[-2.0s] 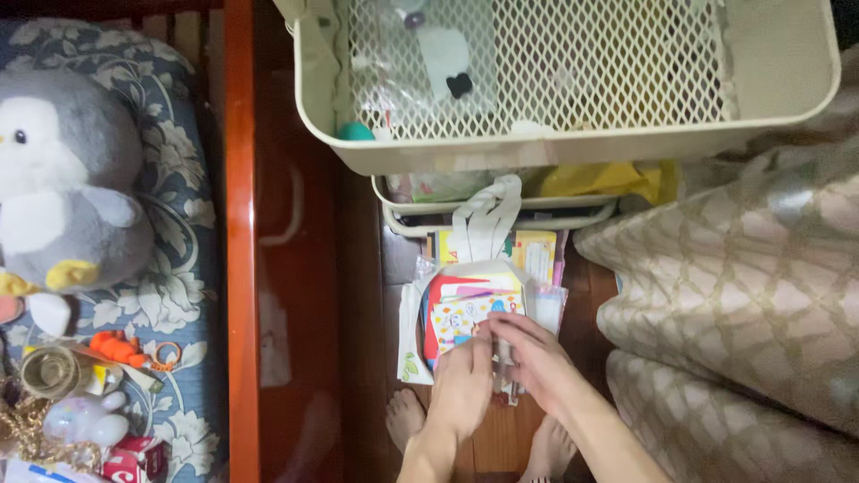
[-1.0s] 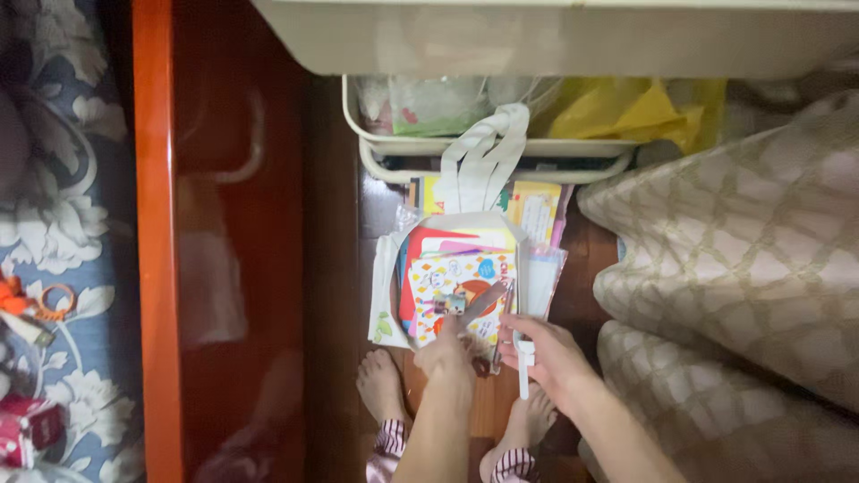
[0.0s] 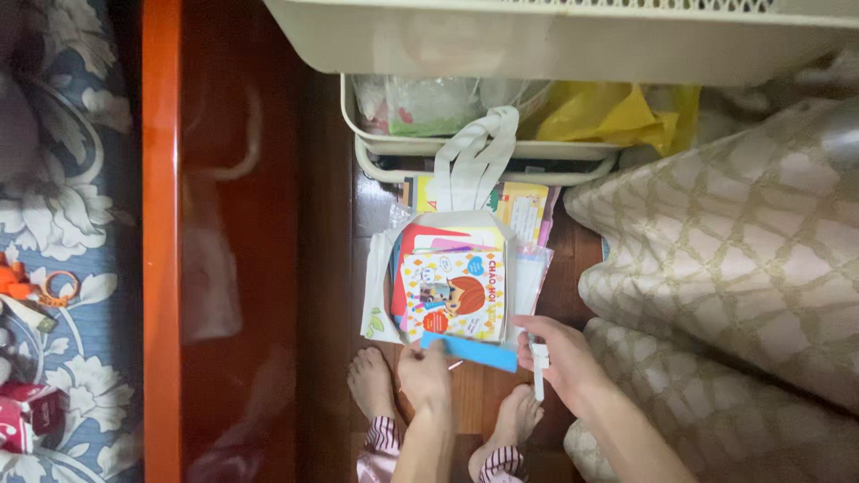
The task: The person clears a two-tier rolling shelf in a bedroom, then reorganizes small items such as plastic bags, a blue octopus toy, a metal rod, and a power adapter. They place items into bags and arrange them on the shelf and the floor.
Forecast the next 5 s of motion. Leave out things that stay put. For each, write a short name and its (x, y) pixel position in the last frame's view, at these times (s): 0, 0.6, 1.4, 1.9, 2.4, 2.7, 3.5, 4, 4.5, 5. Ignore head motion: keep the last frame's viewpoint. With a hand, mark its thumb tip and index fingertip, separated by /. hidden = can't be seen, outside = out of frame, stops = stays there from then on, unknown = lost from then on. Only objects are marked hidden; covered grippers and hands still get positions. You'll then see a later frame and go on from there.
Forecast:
small white plastic spoon: (540, 372) (535, 406) (531, 438) stops
flat blue strip: (470, 352) (501, 424) (495, 419) stops
small picture card: (434, 295) (434, 295) (434, 295) (470, 294) (501, 309) (515, 309) (544, 381) (558, 365) (595, 314) (631, 331)
left hand: (439, 339)/(435, 343) (416, 370)/(412, 361) (405, 343)/(398, 328) (409, 287)/(402, 265) (468, 294)/(471, 286) (482, 309)/(474, 289) (453, 318)/(458, 314) (456, 352)/(461, 343) (449, 340)/(455, 333) (442, 299)/(444, 292)
right hand: (527, 320)/(512, 320) (496, 408)/(500, 404) (525, 342)/(529, 315) (471, 307)/(455, 281) (481, 315)/(490, 287) (495, 320)/(499, 295) (529, 379)/(521, 364) (538, 373)/(532, 352) (575, 325)/(581, 313) (577, 311)/(575, 291)

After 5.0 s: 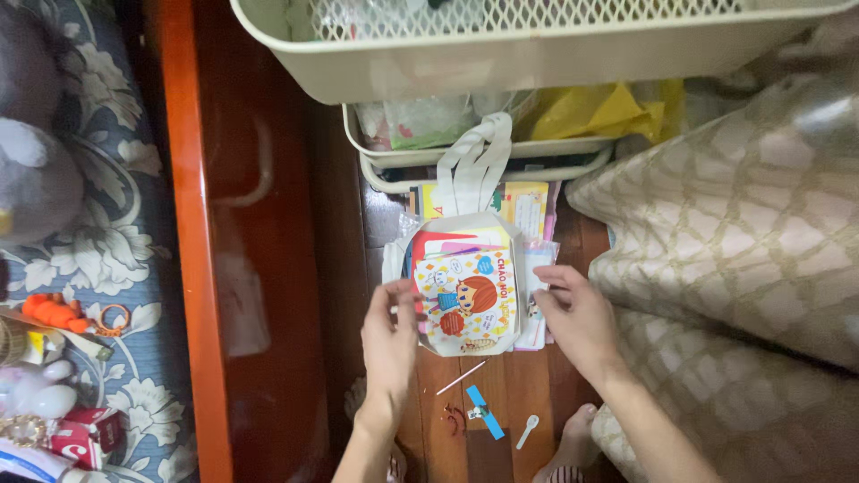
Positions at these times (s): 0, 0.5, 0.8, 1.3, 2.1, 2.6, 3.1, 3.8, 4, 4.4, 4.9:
clear zip bag with red seal: hidden outside outside outside outside outside outside outside (536, 87) (626, 241) (645, 345)
white scalloped paper scrap: hidden (523, 6) hidden hidden outside outside outside (643, 155) (659, 193) (677, 242) (623, 334)
small black flower-shaped piece: hidden outside outside outside hidden hidden hidden hidden (627, 327) hidden hidden
left hand: (408, 293)/(412, 287) (380, 177)/(383, 152) (311, 94)/(322, 69) (270, 72)/(287, 55) (284, 126)/(301, 108) (276, 142)/(293, 124) (286, 153)/(301, 132) (440, 30)/(467, 45) (474, 149)/(490, 138) (482, 210)/(519, 216) (610, 319)/(579, 338)
right hand: (542, 296)/(540, 277) (539, 123)/(544, 84) outside (503, 58)/(538, 3) outside outside outside (628, 170)/(636, 167) (648, 206)/(646, 204) (679, 249)/(665, 249) (626, 354)/(591, 322)

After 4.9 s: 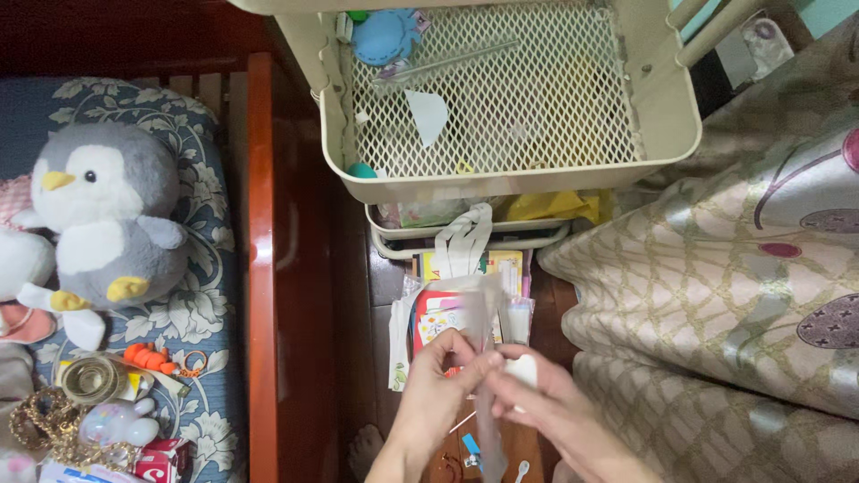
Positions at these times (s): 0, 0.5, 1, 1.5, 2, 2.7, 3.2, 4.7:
clear zip bag with red seal: (481, 362) (489, 366) (490, 394) (439, 390) (443, 391) (338, 328) (124, 312) (214, 301)
white scalloped paper scrap: (519, 372) (608, 359) (511, 410) outside (483, 431) stops
white semicircular paper piece: (427, 115) (427, 115) (427, 115) (427, 115) (427, 115) (427, 115) (427, 115) (455, 152)
left hand: (493, 356)/(475, 369) (373, 321)/(377, 351) (478, 375)/(478, 355) (415, 358)/(422, 348) (418, 361)/(425, 355) (333, 287)/(345, 275) (217, 290)/(231, 275) (281, 315)/(286, 300)
right hand: (501, 378)/(488, 360) (582, 373)/(574, 357) (508, 409)/(483, 395) (537, 449)/(515, 442) (540, 421)/(529, 410) (534, 224)/(528, 205) (443, 152)/(446, 129) (435, 155)/(460, 131)

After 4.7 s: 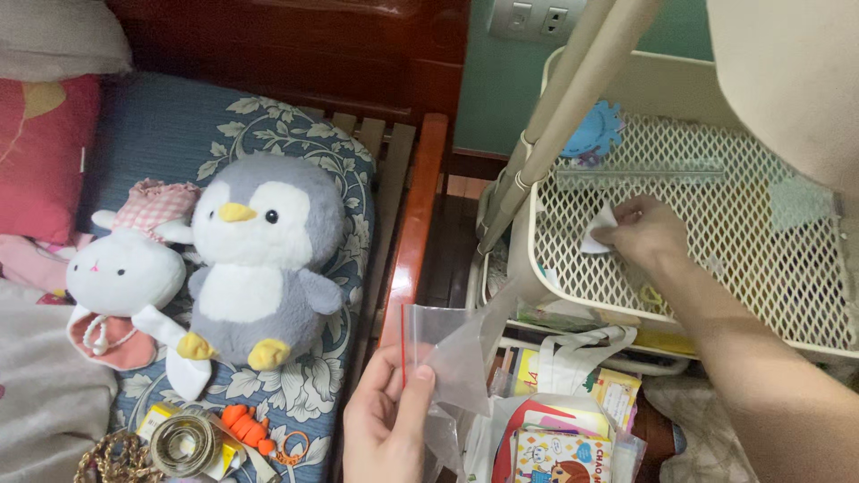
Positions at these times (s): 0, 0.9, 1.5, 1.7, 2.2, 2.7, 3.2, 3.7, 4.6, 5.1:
clear zip bag with red seal: (452, 369) (479, 335) (503, 338) (505, 345) (534, 361) (593, 393) (576, 459) (564, 475) (602, 441) (551, 445)
small teal round toy: hidden hidden (563, 263) (568, 264) (662, 275) (705, 340) outside (613, 482) outside outside
small yellow clip: (651, 295) (651, 295) (651, 295) (651, 295) (651, 295) (651, 295) (651, 295) (651, 295) (651, 295) (670, 283)
left hand: (426, 371)/(430, 354) (453, 335)/(462, 326) (481, 342)/(490, 334) (483, 344)/(494, 336) (510, 363)/(518, 352) (571, 389)/(579, 378) (556, 451)/(562, 446) (546, 472)/(550, 466) (573, 429)/(576, 410) (515, 445)/(524, 425)
right hand: (592, 232)/(619, 212) (544, 274)/(539, 242) (573, 272)/(565, 258) (575, 271)/(571, 268) (688, 278)/(667, 270) (723, 337)/(677, 316) outside outside/(618, 468) (699, 277)/(706, 234) (615, 303)/(648, 263)

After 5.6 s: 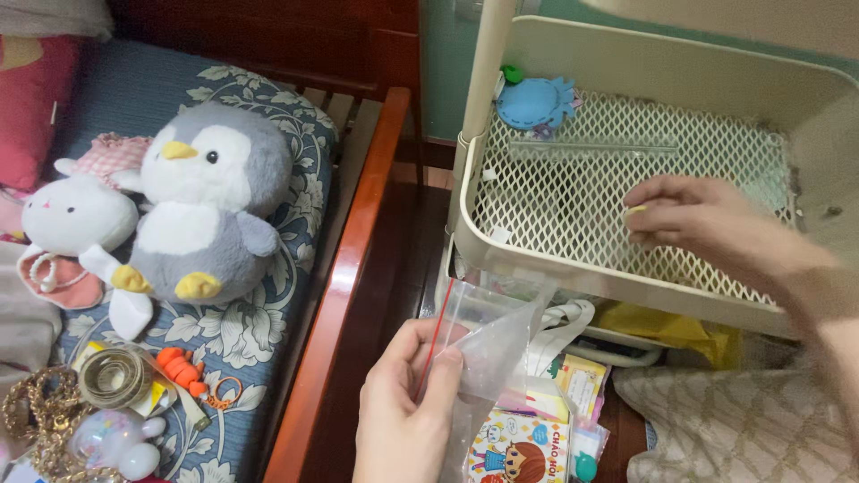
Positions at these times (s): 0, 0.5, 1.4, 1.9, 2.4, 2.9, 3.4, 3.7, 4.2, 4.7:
clear zip bag with red seal: (486, 352) (493, 350) (481, 294) (477, 295) (472, 304) (514, 258) (566, 200) (625, 215) (741, 221) outside
small yellow clip: (635, 212) (624, 253) hidden hidden hidden hidden hidden hidden hidden hidden
blue felt octopus toy: (536, 103) (536, 103) (536, 103) (552, 134) (542, 154) (664, 203) (741, 183) (780, 200) outside outside
metal rod in clear sleeve: (593, 149) (593, 149) (593, 149) (556, 169) (541, 121) (677, 176) (753, 226) (790, 229) (844, 307) outside
left hand: (451, 352)/(463, 333) (461, 350)/(472, 331) (441, 295)/(453, 276) (438, 296)/(452, 283) (430, 309)/(441, 293) (457, 255)/(470, 234) (510, 175)/(523, 158) (574, 206)/(578, 189) (655, 212)/(662, 186) outside/(838, 278)
right hand: (635, 224)/(631, 220) (642, 255)/(627, 241) (541, 140)/(552, 74) (572, 172)/(575, 170) (529, 178)/(551, 142) (637, 186)/(631, 173) (721, 188)/(723, 174) (745, 215)/(727, 169) (812, 296)/(781, 300) (852, 431)/(747, 360)

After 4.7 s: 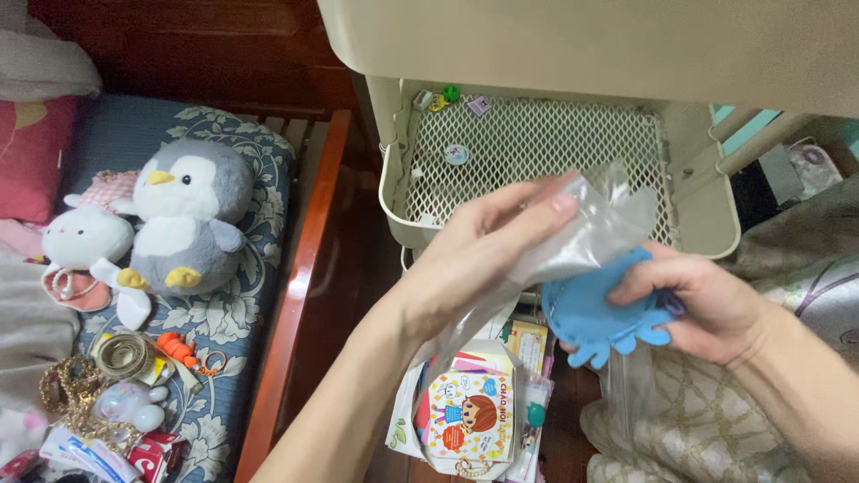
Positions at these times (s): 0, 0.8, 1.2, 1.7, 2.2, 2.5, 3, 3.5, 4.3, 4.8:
clear zip bag with red seal: (577, 241) (561, 221) (552, 193) (584, 190) stops
blue felt octopus toy: (604, 306) (740, 360) (774, 329) (703, 294) (545, 381) (458, 413) (458, 413) (458, 413) (458, 413) hidden
metal rod in clear sleeve: (628, 362) (746, 359) (779, 342) (697, 325) (568, 384) (555, 365) (555, 347) (558, 329) (575, 329) (598, 282)
left hand: (553, 205)/(569, 194) (508, 177)/(521, 153) (503, 173)/(497, 172) (608, 238)/(621, 251) (487, 340)/(470, 329) (487, 308)/(485, 293) (504, 388)/(513, 386) (515, 337)/(525, 330) (455, 177)/(465, 160) (454, 138)/(452, 131)
right hand: (623, 296)/(577, 267) (753, 368)/(701, 322) (796, 353)/(733, 314) (720, 335)/(668, 291) (537, 367)/(527, 358) (564, 334)/(540, 347) (591, 316)/(560, 281) (593, 305)/(566, 266) (588, 311)/(566, 284) (601, 255)/(596, 236)

